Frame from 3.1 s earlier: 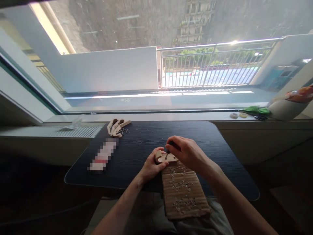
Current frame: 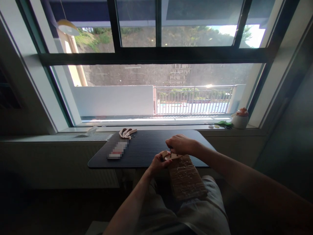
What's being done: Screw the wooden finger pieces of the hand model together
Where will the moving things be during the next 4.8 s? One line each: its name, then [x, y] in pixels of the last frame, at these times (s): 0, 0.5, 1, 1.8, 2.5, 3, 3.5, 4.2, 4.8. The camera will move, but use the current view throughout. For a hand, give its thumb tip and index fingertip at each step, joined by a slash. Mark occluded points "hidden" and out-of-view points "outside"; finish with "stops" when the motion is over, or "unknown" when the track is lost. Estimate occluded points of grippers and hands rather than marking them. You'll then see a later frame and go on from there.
right hand: [172, 150]/[171, 148] [172, 148]/[169, 147] [170, 146]/[168, 144] [171, 145]/[167, 144] [171, 142]/[167, 142] [168, 142]/[168, 142] [170, 142]/[168, 143] stops

